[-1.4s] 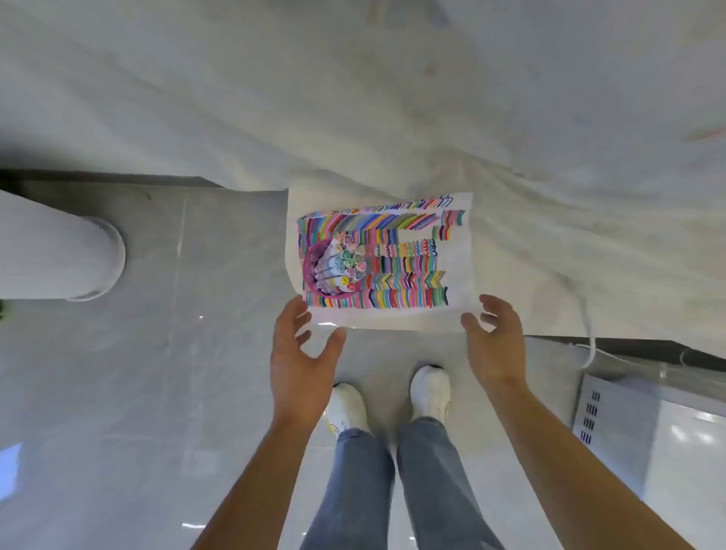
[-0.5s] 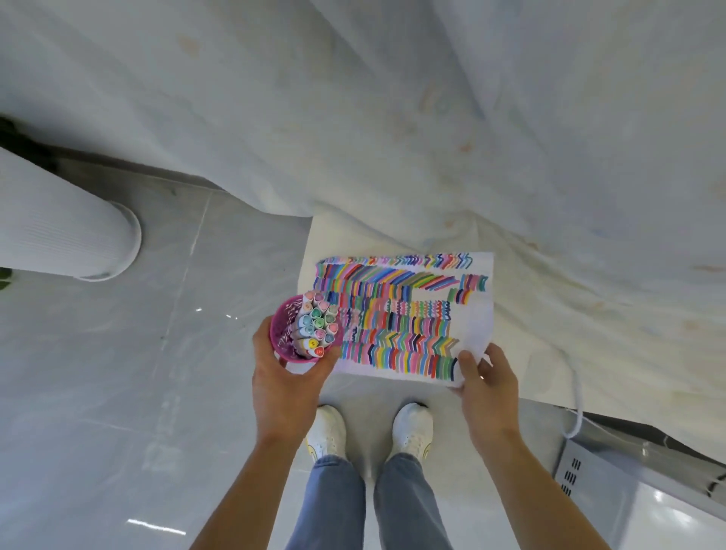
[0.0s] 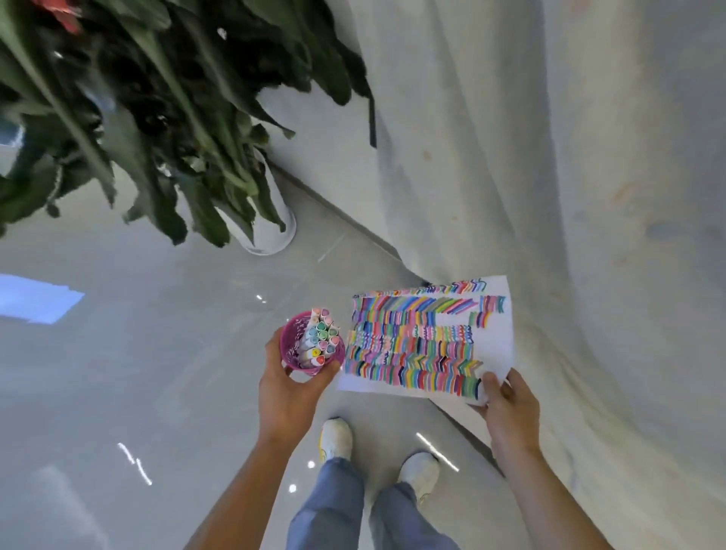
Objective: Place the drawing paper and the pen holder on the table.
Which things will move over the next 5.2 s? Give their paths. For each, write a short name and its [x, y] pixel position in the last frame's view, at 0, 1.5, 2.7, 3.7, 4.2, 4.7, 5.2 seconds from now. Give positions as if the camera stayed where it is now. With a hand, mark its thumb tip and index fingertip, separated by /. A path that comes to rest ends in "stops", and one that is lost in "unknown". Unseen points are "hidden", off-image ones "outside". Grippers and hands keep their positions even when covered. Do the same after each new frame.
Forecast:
drawing paper with colorful stripes: [427, 340] outside outside outside outside outside hidden
magenta pen holder: [310, 345] outside outside outside outside hidden hidden
bunch of white markers: [319, 338] outside outside outside outside hidden hidden
left hand: [343, 366]/[301, 328] outside outside outside outside unknown
right hand: [486, 379]/[483, 371] outside outside outside outside outside unknown

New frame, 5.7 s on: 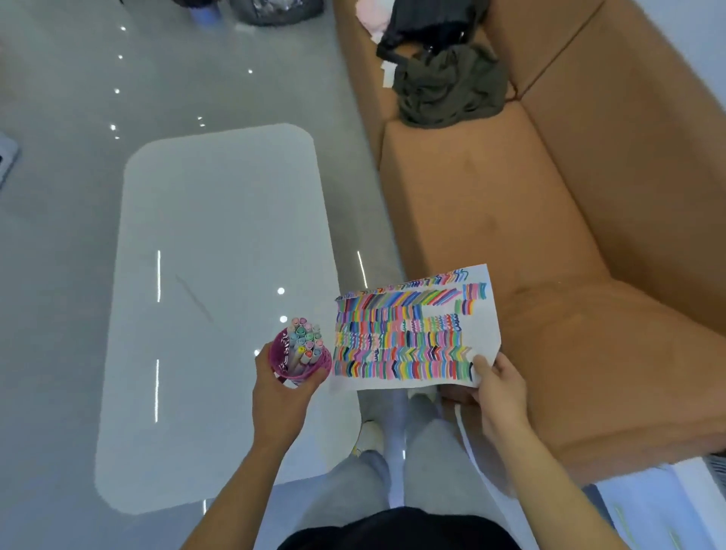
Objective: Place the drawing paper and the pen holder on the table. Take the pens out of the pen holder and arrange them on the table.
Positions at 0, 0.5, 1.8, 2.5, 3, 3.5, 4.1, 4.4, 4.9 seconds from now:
drawing paper with colorful stripes: [416, 332] [354, 253] [259, 216] [281, 271] [287, 272] [297, 268] [299, 264] stops
magenta pen holder: [298, 357] [274, 315] [259, 289] [285, 318] [292, 317] [297, 313] [301, 304] stops
bunch of white markers: [303, 345] [272, 304] [250, 288] [280, 317] [285, 315] [286, 311] stops
white marker with yellow band: hidden hidden hidden [281, 313] [292, 309] [294, 303] [297, 295] [301, 301] [301, 301]
left hand: [327, 370]/[284, 342] [305, 309]/[256, 312] [269, 266]/[248, 302] [295, 302]/[278, 326] [301, 303]/[285, 324] [303, 298]/[288, 323] [299, 291]/[281, 321] [297, 296]/[279, 317] [294, 304]/[277, 317]
right hand: [473, 358]/[468, 351] [405, 247]/[401, 246] [280, 184]/[278, 187] [292, 240]/[291, 243] [293, 240]/[292, 242] [297, 239]/[295, 233] [288, 249]/[275, 238] [293, 288]/[281, 290] [292, 300]/[288, 299]

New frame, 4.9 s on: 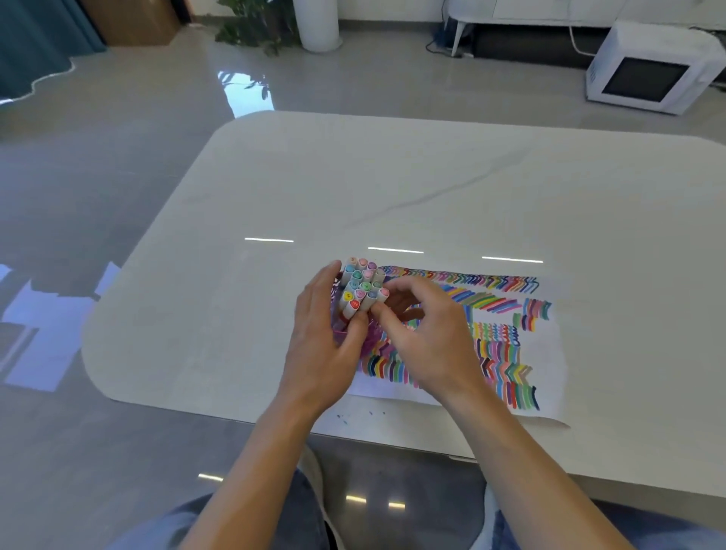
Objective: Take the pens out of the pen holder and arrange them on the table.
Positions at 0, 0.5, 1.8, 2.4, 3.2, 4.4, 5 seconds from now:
magenta pen holder: [352, 320] [353, 320] [349, 315] [358, 325] [346, 322] [340, 315] [335, 309]
bunch of white markers: [361, 287] [361, 287] [361, 287] [361, 287] [359, 289] [360, 282] [429, 278]
white marker with pink band: [378, 297] [380, 293] [443, 318] [377, 289] [379, 283] [377, 280] [471, 281]
left hand: [364, 308]/[340, 261] [371, 316]/[341, 262] [386, 327]/[326, 268] [352, 324]/[336, 266] [337, 325]/[340, 262] [347, 328]/[333, 272] [344, 327]/[308, 264]
right hand: [373, 303]/[379, 294] [385, 286]/[392, 278] [463, 270]/[458, 279] [377, 275]/[375, 275] [326, 308]/[346, 261] [328, 273]/[343, 262] [449, 235]/[453, 232]

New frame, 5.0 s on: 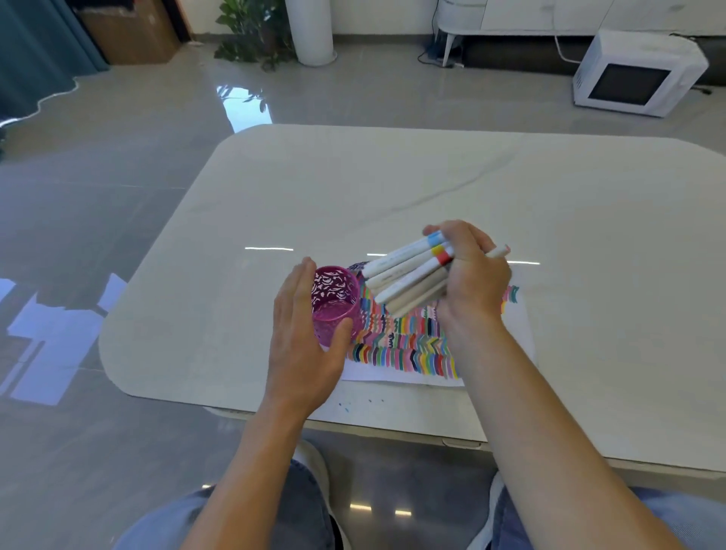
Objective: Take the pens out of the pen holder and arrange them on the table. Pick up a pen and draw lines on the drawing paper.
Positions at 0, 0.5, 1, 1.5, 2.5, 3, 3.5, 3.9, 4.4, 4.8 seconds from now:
drawing paper with colorful stripes: [429, 323] [429, 323] [493, 329] [513, 333] stops
magenta pen holder: [335, 304] [319, 301] [301, 297] stops
bunch of white markers: [420, 273] [459, 336] [513, 346] [426, 345] [381, 328] stops
white marker with pink band: [459, 276] [459, 291] [458, 305] [458, 318] [430, 308] [416, 303] stops
white marker with light blue band: hidden hidden hidden hidden hidden [349, 311] [484, 323] [559, 327] [573, 331] [600, 347]
left hand: [343, 320]/[309, 263] [380, 323]/[364, 283] [322, 319]/[328, 275] [394, 330]/[398, 308] [366, 325]/[347, 294] [359, 348]/[360, 296] [480, 335]/[486, 319] [533, 333]/[531, 305] [543, 331]/[543, 327] [573, 345]/[578, 335]
right hand: [436, 233]/[441, 231] [473, 299]/[468, 308] [527, 309]/[521, 315] [416, 303]/[416, 309] [404, 261]/[401, 246] [453, 312]/[443, 306] [479, 316]/[469, 341] [552, 319]/[543, 346] [550, 326]/[560, 340] [592, 346]/[602, 360]

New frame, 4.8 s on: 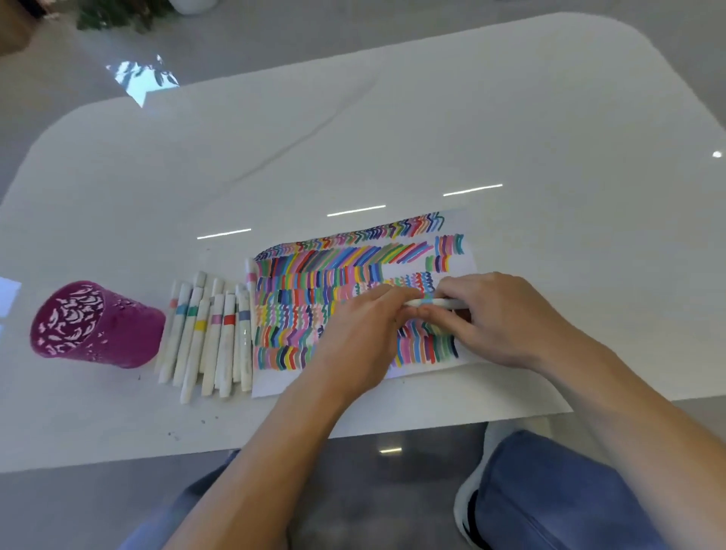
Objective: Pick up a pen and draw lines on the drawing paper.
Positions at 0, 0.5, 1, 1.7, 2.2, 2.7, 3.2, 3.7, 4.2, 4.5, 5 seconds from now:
drawing paper with colorful stripes: [361, 301] [361, 301] [361, 301] [345, 311] stops
white marker with light blue band: [440, 303] [438, 306] [488, 279] [492, 277] [486, 272] [482, 273] [482, 275] [476, 275] [482, 277] [483, 277] [481, 248]
left hand: [411, 308]/[422, 292] [406, 306]/[418, 304] [393, 297]/[396, 288] [401, 303]/[398, 294] [399, 306]/[399, 293] [400, 307]/[399, 294] [399, 305]/[400, 292] [402, 298]/[401, 291] [405, 300]/[408, 281] [406, 301]/[409, 282] [405, 303]/[407, 292]
right hand: [421, 308]/[449, 316] [415, 306]/[445, 317] [466, 274]/[488, 303] [453, 273]/[453, 269] [455, 264]/[466, 264] [454, 261]/[474, 269] [453, 264]/[471, 273] [446, 264]/[467, 268] [449, 271]/[474, 274] [453, 274]/[475, 276] [447, 245]/[449, 239]

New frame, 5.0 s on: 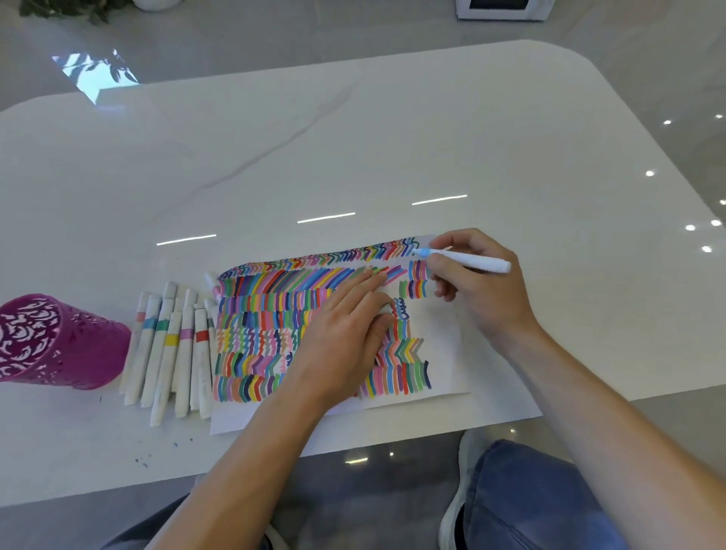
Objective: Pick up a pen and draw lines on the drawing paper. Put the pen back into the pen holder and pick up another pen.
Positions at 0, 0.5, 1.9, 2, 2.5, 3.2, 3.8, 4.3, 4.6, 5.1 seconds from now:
white marker with light blue band: [463, 260] [418, 261] [296, 290] [297, 291] [207, 300] outside [17, 332] [48, 340] stops
white marker with yellow band: [167, 366] [167, 366] [167, 366] [167, 366] [167, 366] [167, 366] [167, 366] [167, 366] [171, 344] [208, 319]
left hand: [390, 314]/[391, 303] [343, 304]/[352, 283] [223, 308]/[237, 296] [225, 307]/[239, 296] [132, 305]/[146, 294] outside [74, 324]/[46, 295] [178, 354]/[159, 329] [188, 351]/[164, 327] [210, 316]/[207, 289]
right hand: [430, 256]/[432, 250] [403, 255]/[399, 261] [271, 291]/[271, 297] [270, 291]/[270, 295] [259, 300]/[269, 287] [258, 317]/[272, 284] [263, 319]/[269, 296] [269, 333]/[272, 310] [272, 334]/[275, 313] [277, 341]/[276, 337]

